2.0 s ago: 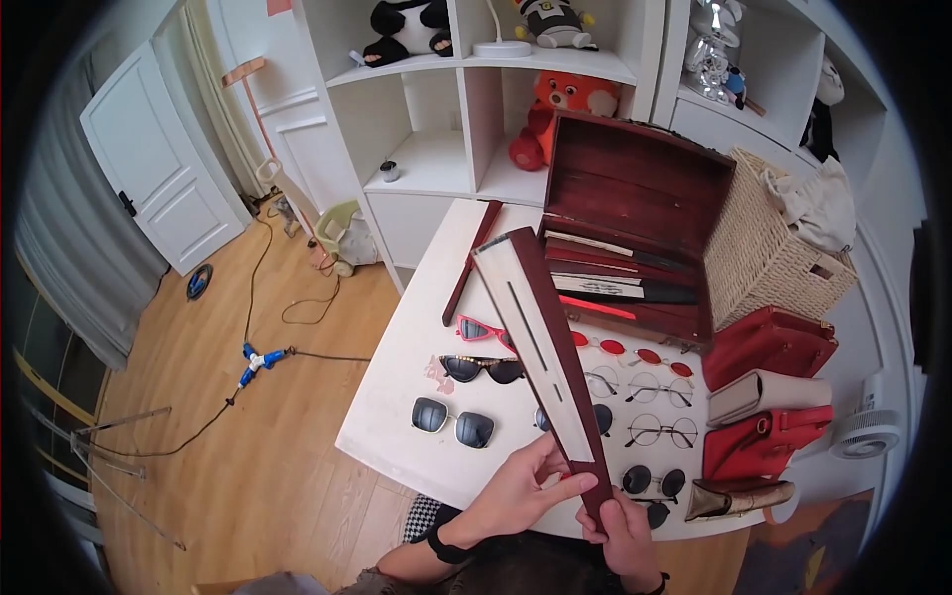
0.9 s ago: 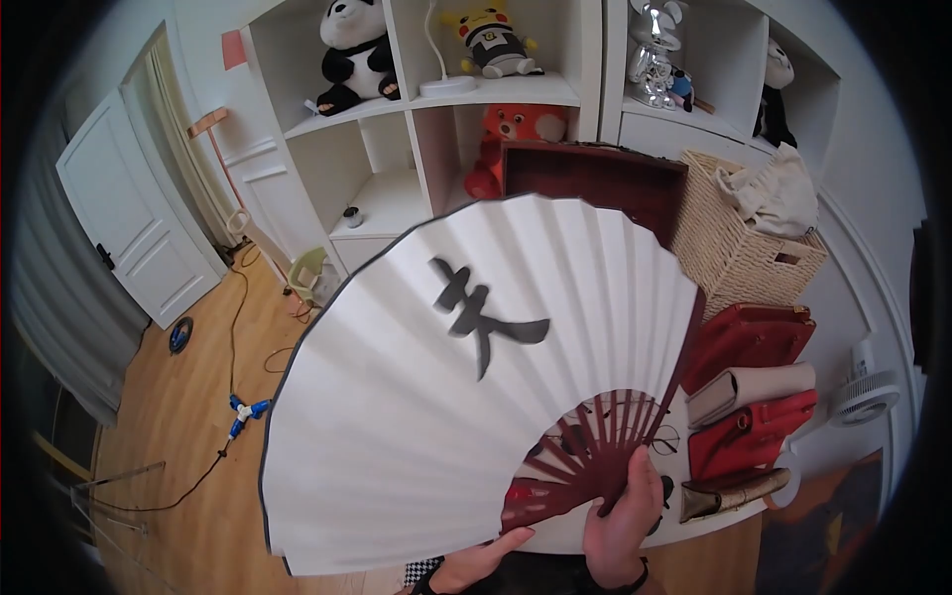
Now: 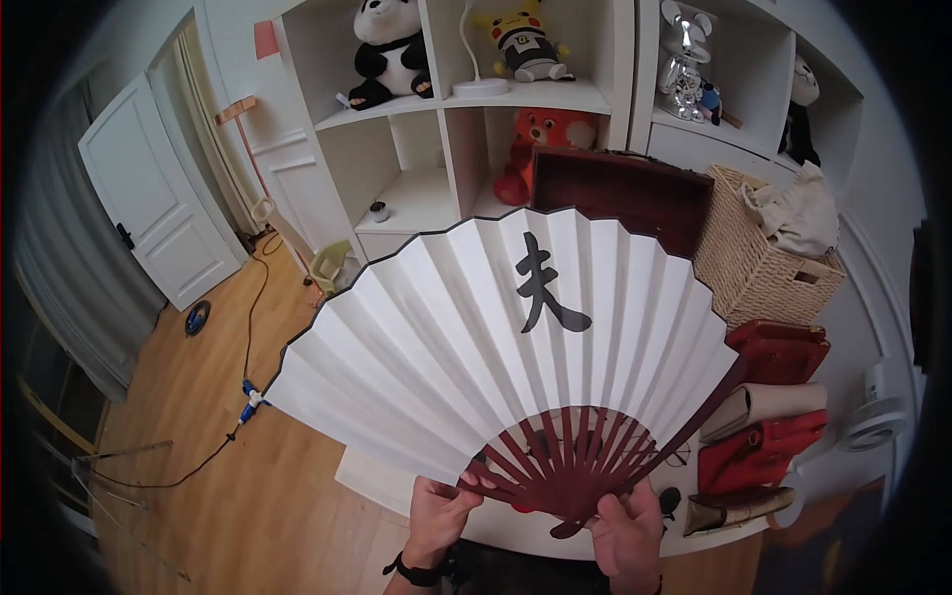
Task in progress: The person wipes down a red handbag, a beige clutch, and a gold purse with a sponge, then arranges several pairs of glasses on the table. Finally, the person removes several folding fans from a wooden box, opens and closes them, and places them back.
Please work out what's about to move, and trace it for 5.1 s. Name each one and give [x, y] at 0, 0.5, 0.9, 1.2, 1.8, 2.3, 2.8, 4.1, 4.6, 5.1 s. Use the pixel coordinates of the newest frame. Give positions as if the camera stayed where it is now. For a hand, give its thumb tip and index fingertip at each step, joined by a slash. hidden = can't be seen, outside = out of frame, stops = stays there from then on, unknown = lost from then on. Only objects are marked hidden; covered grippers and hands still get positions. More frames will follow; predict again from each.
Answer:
white folding fan with black calligraphy: [528, 357] [527, 356] [526, 367] [525, 378] [527, 387] [534, 398] [530, 409] [534, 417] [558, 432] [577, 432]
left hand: [479, 493]/[472, 475] [490, 493]/[489, 462] [500, 494]/[499, 468] [489, 493]/[499, 463] [484, 497]/[498, 473] [488, 492]/[509, 464] [497, 500]/[506, 490] [531, 517]/[524, 477] [535, 521]/[524, 474] [550, 530]/[548, 488]
right hand: [604, 498]/[612, 452] [609, 503]/[617, 459] [598, 506]/[601, 466] [590, 512]/[593, 471] [566, 524]/[567, 479] [555, 530]/[554, 483] [554, 525]/[553, 485] [549, 519]/[554, 501] [539, 530]/[547, 516] [555, 544]/[566, 530]

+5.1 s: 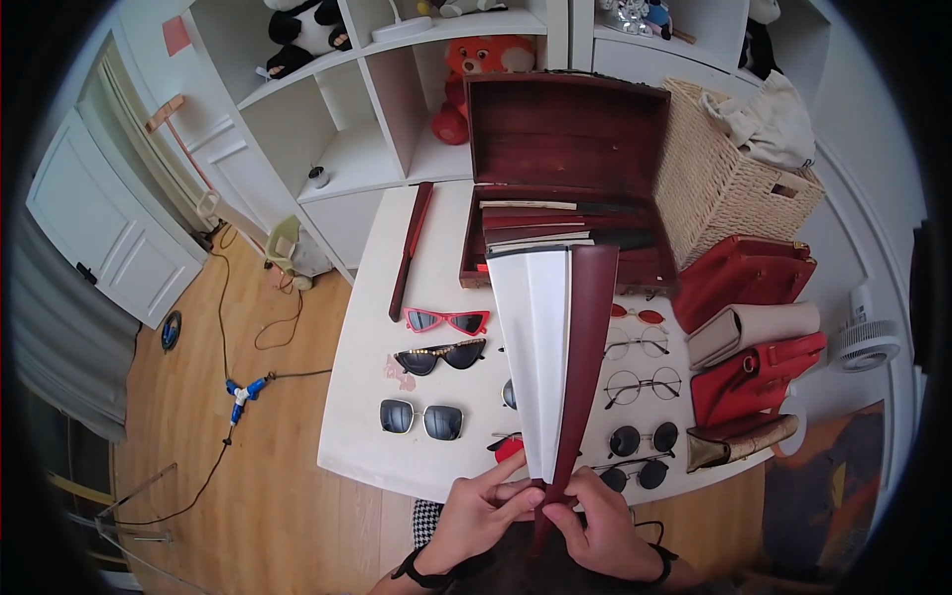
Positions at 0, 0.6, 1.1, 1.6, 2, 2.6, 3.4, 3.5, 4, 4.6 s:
white folding fan with black calligraphy: [550, 379] [538, 403] [567, 430] [565, 433] [545, 439] [433, 401] [391, 257] [389, 256] [396, 250] [404, 226]
left hand: [538, 492]/[529, 444] [527, 486]/[510, 432] [528, 510]/[522, 463] [527, 511]/[515, 465] [526, 513]/[512, 468] [467, 479]/[445, 432] [386, 257]/[380, 250] [387, 256]/[381, 250] [395, 248]/[388, 250] [474, 251]/[459, 249]
right hand: [544, 511]/[554, 493] [560, 512]/[567, 494] [564, 511]/[566, 453] [549, 525]/[551, 484] [533, 531]/[548, 509] [490, 529]/[490, 499] [553, 473]/[547, 449] [555, 466]/[548, 442] [572, 442]/[566, 424] [641, 407]/[659, 375]

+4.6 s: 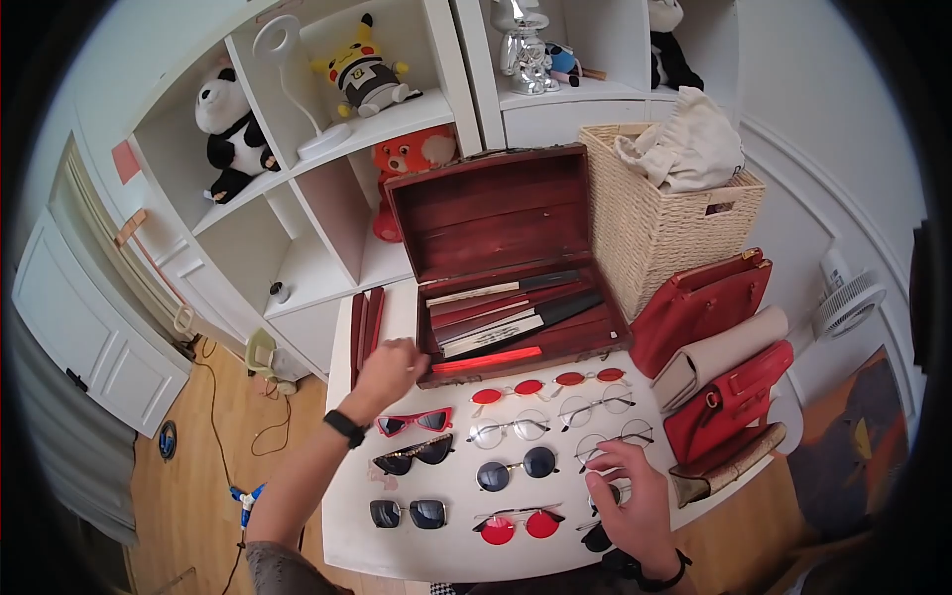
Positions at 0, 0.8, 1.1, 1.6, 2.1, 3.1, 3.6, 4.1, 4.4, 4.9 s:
red folding fan with dark wooden ribs: [488, 360] [488, 360] [497, 352] [451, 330] [433, 512] [408, 429] [394, 425] [387, 406] [424, 296] [140, 433]
left hand: [422, 357]/[409, 356] [470, 365]/[450, 344] [473, 364]/[449, 345] [415, 368]/[397, 338] [358, 528]/[300, 484] [450, 542]/[431, 521] [438, 556]/[418, 539] [410, 554]/[392, 532] [386, 563]/[367, 545] [283, 574]/[240, 511]
right hand: [592, 479]/[605, 446] [612, 457]/[621, 430] [612, 455]/[622, 427] [600, 476]/[618, 434] [562, 549]/[549, 521] [546, 458]/[511, 471] [560, 439]/[526, 442] [551, 432]/[520, 425] [553, 438]/[528, 400] [283, 565]/[246, 523]

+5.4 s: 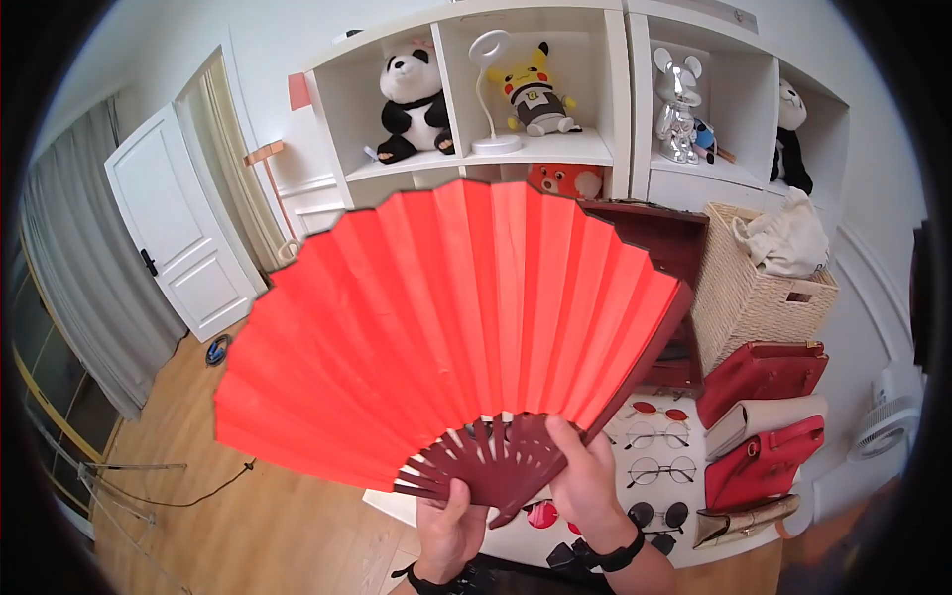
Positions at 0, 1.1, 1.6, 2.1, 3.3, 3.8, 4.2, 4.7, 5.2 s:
red folding fan with dark wooden ribs: [454, 342] [541, 355] [563, 354] [561, 368] [592, 373] [578, 382] [575, 379] [562, 381] [592, 366]
left hand: [453, 481]/[442, 444] [338, 430]/[311, 402] [417, 446]/[358, 384] [440, 381]/[439, 369] [521, 472]/[542, 386] [467, 432]/[471, 370] [477, 379]/[450, 310] [452, 353]/[433, 341] [455, 553]/[443, 537]
right hand: [556, 419]/[546, 398] [604, 446]/[599, 428] [614, 450]/[610, 430] [634, 455]/[629, 439] [624, 474]/[615, 464] [620, 479]/[613, 462] [613, 470]/[604, 468] [600, 483]/[594, 480] [633, 456]/[617, 455]

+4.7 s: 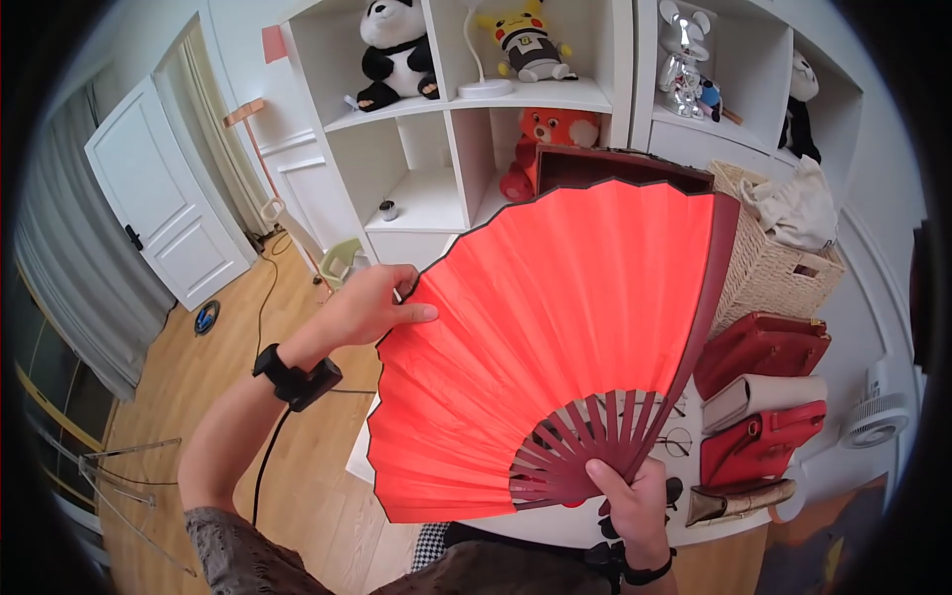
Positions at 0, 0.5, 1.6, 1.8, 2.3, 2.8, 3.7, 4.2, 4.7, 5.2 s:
red folding fan with dark wooden ribs: [553, 345] [588, 329] [541, 353] [549, 354] [553, 353] [547, 352] [536, 368] [549, 363] [542, 361] [536, 365]
left hand: [429, 312]/[409, 299] [436, 537]/[422, 519] [508, 459]/[521, 433] [511, 452]/[524, 428] [519, 439]/[535, 416] [522, 448]/[533, 420] [519, 443]/[528, 420] [506, 415]/[504, 386] [491, 426]/[493, 397] [484, 426]/[483, 395]
right hand: [595, 463]/[587, 459] [631, 434]/[614, 432] [577, 474]/[574, 450] [573, 475]/[573, 451] [565, 478]/[570, 451] [565, 475]/[572, 444] [564, 470]/[559, 447] [561, 481]/[568, 445] [572, 475]/[578, 444] [565, 478]/[573, 449]

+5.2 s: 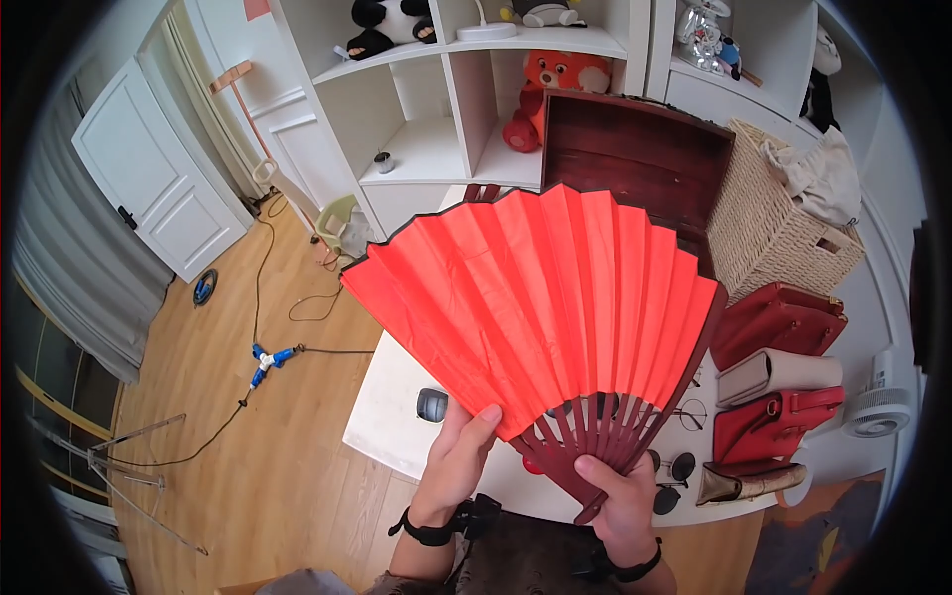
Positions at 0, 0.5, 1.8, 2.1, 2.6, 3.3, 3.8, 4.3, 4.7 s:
red folding fan with dark wooden ribs: [550, 330] [565, 337] [572, 342] [580, 343] [587, 358] [594, 366] [585, 362] stops
left hand: [491, 402]/[489, 365] [483, 390]/[480, 355] [505, 399]/[488, 352] [512, 402]/[500, 354] [523, 414]/[521, 371] [541, 439]/[527, 377] [542, 437]/[519, 381] [535, 439]/[519, 381] [550, 446]/[516, 378]
right hand: [580, 461]/[590, 427] [561, 475]/[571, 439] [555, 480]/[563, 455] [565, 476]/[572, 446] [555, 483]/[568, 456] [565, 479]/[575, 447] [563, 476]/[573, 446] [568, 475]/[576, 439] [572, 471]/[576, 432]

